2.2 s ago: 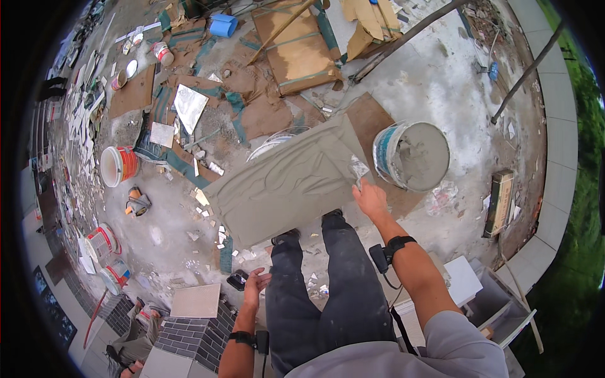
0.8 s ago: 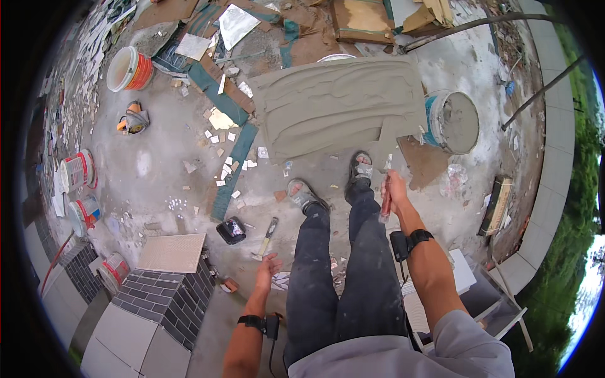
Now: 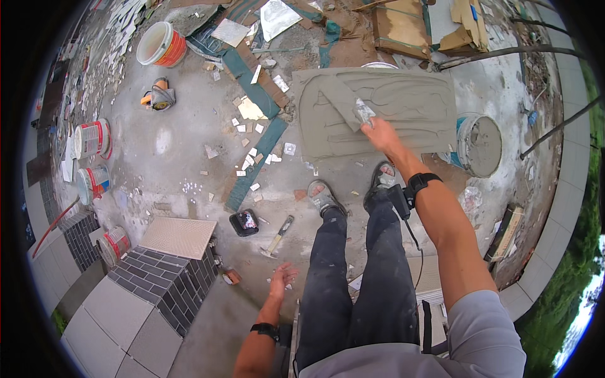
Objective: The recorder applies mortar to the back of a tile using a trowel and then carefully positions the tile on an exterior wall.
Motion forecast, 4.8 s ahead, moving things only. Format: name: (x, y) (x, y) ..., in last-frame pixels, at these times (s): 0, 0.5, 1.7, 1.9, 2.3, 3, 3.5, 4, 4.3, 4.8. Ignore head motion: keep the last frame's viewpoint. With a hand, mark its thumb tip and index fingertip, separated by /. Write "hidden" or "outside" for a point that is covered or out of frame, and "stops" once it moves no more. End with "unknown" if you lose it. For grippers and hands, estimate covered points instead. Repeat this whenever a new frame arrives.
steel trowel with red handle: (357, 111) (429, 130) (466, 154) (458, 163) (454, 147) (492, 162) (469, 145) (479, 161) stops
large dark brick-pattern tile with mortared back: (375, 112) (375, 112) (375, 112) (375, 112) (375, 112) (375, 112) (375, 112) (389, 130) (396, 99) (385, 93)
left hand: (284, 271)/(290, 265) (284, 262)/(289, 255) (370, 221)/(367, 220) (386, 210)/(383, 211) (386, 210)/(384, 211) (330, 206)/(327, 206) (263, 156)/(264, 167) (287, 163)/(295, 176) (255, 126)/(274, 123) (270, 97)/(272, 99)
right hand: (364, 126)/(372, 125) (433, 147)/(433, 150) (472, 170)/(467, 166) (464, 181)/(461, 178) (458, 169)/(454, 166) (490, 184)/(493, 184) (464, 151)/(465, 153) (470, 135)/(466, 142) (496, 90)/(484, 111) (481, 96)/(468, 98)

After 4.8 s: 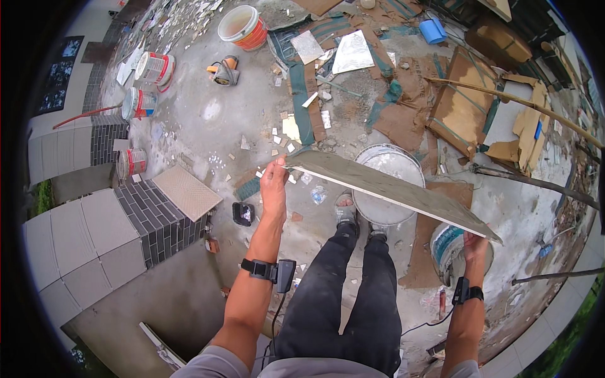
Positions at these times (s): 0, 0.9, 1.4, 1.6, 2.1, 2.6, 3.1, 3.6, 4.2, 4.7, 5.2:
large dark brick-pattern tile with mortared back: (389, 189) (376, 223) (270, 274) (239, 287) (218, 284) (214, 273) (211, 269) (212, 268) (211, 265) (217, 258) (211, 267)
left hand: (280, 160)/(287, 157) (246, 236)/(259, 223) (216, 313)/(221, 303) (207, 331)/(209, 322) (212, 334)/(209, 324) (211, 319)/(214, 315) stops
right hand: (491, 225)/(478, 219) (411, 174)/(399, 175) (230, 230)/(233, 226) (212, 255)/(214, 250) (210, 255)/(210, 250) (202, 232)/(202, 233) (201, 227)/(203, 229) (203, 228)/(205, 231) (207, 228)/(209, 227) (208, 226)/(212, 227) (203, 233)/(205, 235)

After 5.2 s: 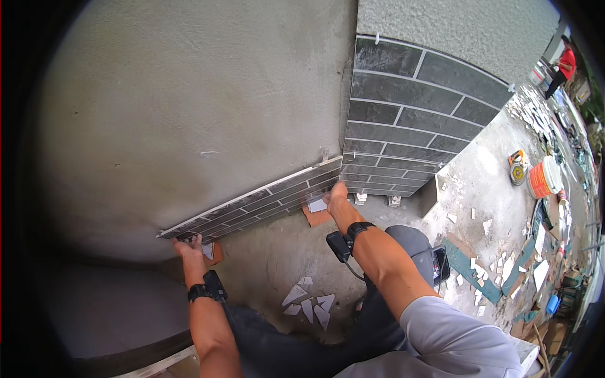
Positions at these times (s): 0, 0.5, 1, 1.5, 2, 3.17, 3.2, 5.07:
large dark brick-pattern tile with mortared back: (260, 201) (267, 197) (267, 200) (270, 199) (272, 200) (270, 203) (269, 201) (276, 194)
left hand: (173, 233)/(183, 234) (200, 226)/(224, 231) (205, 225)/(235, 226) (206, 224)/(230, 221) (206, 224)/(226, 213) unknown
right hand: (345, 180)/(336, 182) (334, 180)/(334, 179) (334, 183)/(330, 182) (333, 184)/(330, 182) (333, 185)/(330, 183) (342, 181)/(338, 179) (342, 181)/(338, 180) (337, 182)/(339, 182)

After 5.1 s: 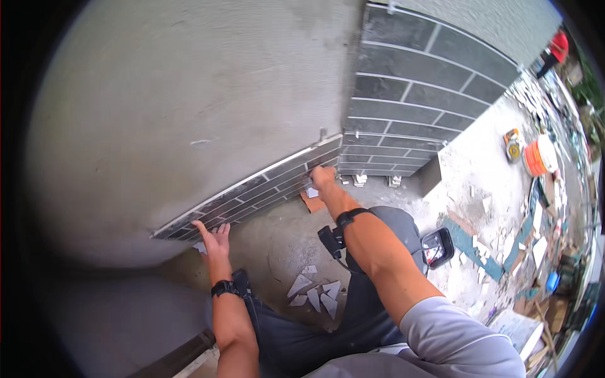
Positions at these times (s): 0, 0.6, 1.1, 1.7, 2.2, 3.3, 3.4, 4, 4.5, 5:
large dark brick-pattern tile with mortared back: (255, 191) (247, 198) (240, 198) (247, 196) (248, 195) (241, 199) (238, 200) (232, 208) (240, 202) (243, 200)
left hand: (192, 223)/(206, 223) (184, 228)/(200, 220) (188, 229)/(205, 233) (196, 225)/(213, 215) (198, 229)/(215, 222) (205, 219)/(222, 221) (204, 219)/(222, 221) (202, 219)/(214, 226) (165, 236)/(182, 240) (166, 239)/(187, 236)
right hand: (317, 170)/(319, 170) (301, 178)/(320, 173) (298, 181)/(316, 178) (299, 182)/(312, 175) (300, 185)/(307, 180) (311, 170)/(313, 144) (309, 171)/(310, 144) (261, 169)/(296, 139) (327, 159)/(327, 157) (322, 160)/(320, 158)

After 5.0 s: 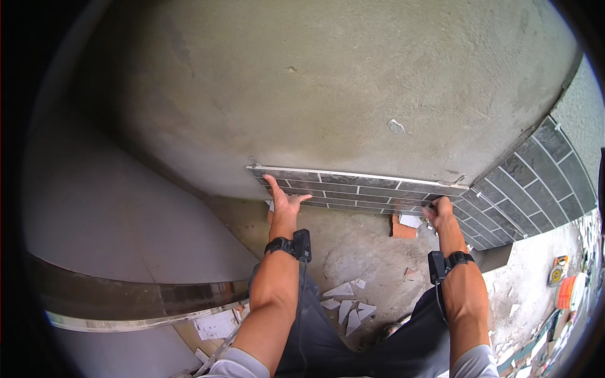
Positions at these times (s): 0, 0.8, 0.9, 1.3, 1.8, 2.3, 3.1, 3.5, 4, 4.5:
large dark brick-pattern tile with mortared back: (355, 192) (369, 189) (369, 191) (369, 191) (366, 191) (368, 192) (363, 187) (364, 187) (357, 185) (355, 187)
left hand: (263, 177)/(276, 187) (264, 173)/(282, 181) (265, 173)/(279, 181) (256, 171)/(273, 174) (252, 171)/(269, 179) (253, 171)/(270, 178) (258, 171)/(272, 176) (260, 172)/(273, 177) (255, 173)/(270, 178) (261, 175)/(272, 182)
right hand: (433, 201)/(431, 198) (422, 203)/(427, 203) (421, 205)/(428, 208) (419, 202)/(430, 212) (413, 201)/(427, 210) (414, 202)/(428, 210) (412, 196)/(423, 206) (415, 195)/(417, 198) (412, 195)/(418, 202) (422, 224)/(424, 227)

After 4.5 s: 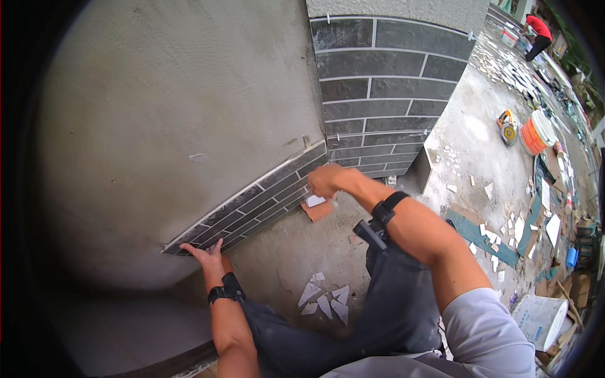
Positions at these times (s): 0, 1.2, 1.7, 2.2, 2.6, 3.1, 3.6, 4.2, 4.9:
small red tile wedge: hidden hidden hidden hidden (351, 237) (332, 245) (320, 198) stops
left hand: (179, 246)/(197, 244) (178, 235)/(194, 242) (177, 236)/(193, 245) (235, 229)/(252, 234) (354, 242)/(357, 233) (330, 245)/(330, 252) (277, 217)/(280, 219) (272, 215)/(281, 215) (272, 214)/(283, 216)
right hand: (319, 194)/(324, 194) (441, 247)/(441, 242) (439, 257)/(439, 256) (440, 250)/(443, 249) (356, 233)/(359, 235) (337, 247)/(336, 241) (322, 199)/(327, 200) stops

